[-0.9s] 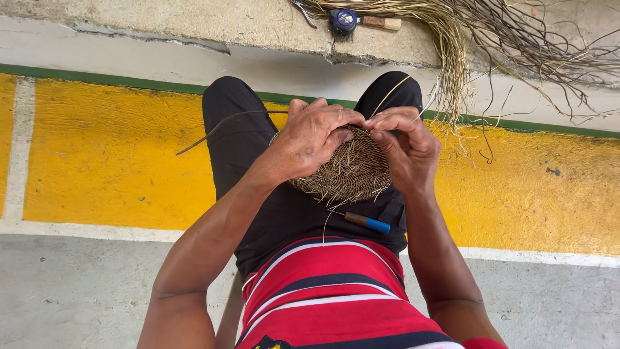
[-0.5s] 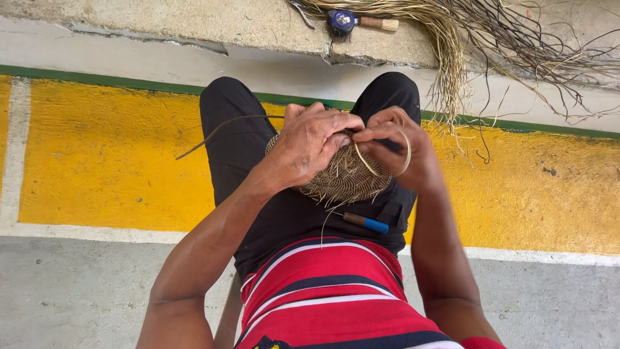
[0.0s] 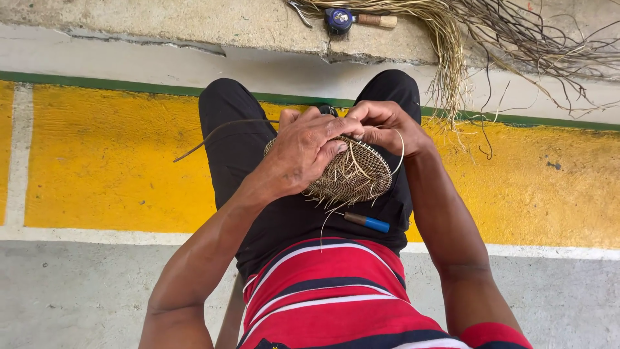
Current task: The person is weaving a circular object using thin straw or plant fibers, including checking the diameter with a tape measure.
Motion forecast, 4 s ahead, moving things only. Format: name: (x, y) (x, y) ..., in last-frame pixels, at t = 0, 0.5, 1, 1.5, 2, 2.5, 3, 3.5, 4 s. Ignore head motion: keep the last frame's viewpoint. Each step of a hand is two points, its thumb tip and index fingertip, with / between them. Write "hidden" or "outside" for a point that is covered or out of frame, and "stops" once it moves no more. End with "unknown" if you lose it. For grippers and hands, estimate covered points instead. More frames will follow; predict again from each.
round woven straw basket: (339, 169) (336, 166) (340, 168) (340, 163) (332, 168) (327, 167) (338, 176) (336, 180) (344, 182)
thin pale weaving strand: (401, 155) (368, 86) (320, 70) (387, 95) (389, 71) (399, 103) (391, 142) (339, 106) (328, 114)
left hand: (345, 150)/(362, 130) (347, 145)/(360, 132) (348, 140)/(347, 139) (343, 135)/(350, 124) (340, 140)/(349, 121) (340, 140)/(351, 123) (340, 158)/(357, 126) (343, 161)/(359, 137) (342, 163)/(354, 151)
right hand: (357, 135)/(348, 129) (366, 102)/(355, 104) (356, 73)/(367, 97) (464, 124)/(455, 117) (354, 138)/(357, 131) (354, 137)/(357, 130) (357, 142)/(346, 135) (368, 89)/(364, 89) (338, 131)/(340, 142)

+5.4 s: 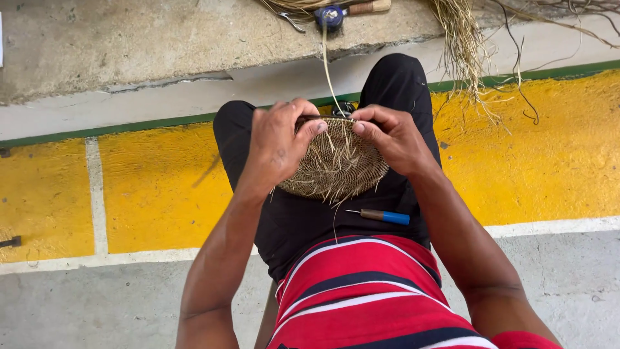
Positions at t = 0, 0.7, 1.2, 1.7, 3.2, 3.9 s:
thin pale weaving strand: (326, 70) (340, 84) (355, 77) (346, 67) (364, 72) (367, 85)
left hand: (328, 124)/(318, 117) (330, 139)/(330, 131) (316, 123)/(313, 128) (336, 131)/(333, 124) (332, 128)/(330, 124) (331, 134)/(329, 131)
right hand: (355, 127)/(350, 123) (360, 143)/(359, 126) (363, 155)/(354, 141) (361, 140)/(354, 129) (351, 132)/(356, 127) (345, 138)/(346, 133)

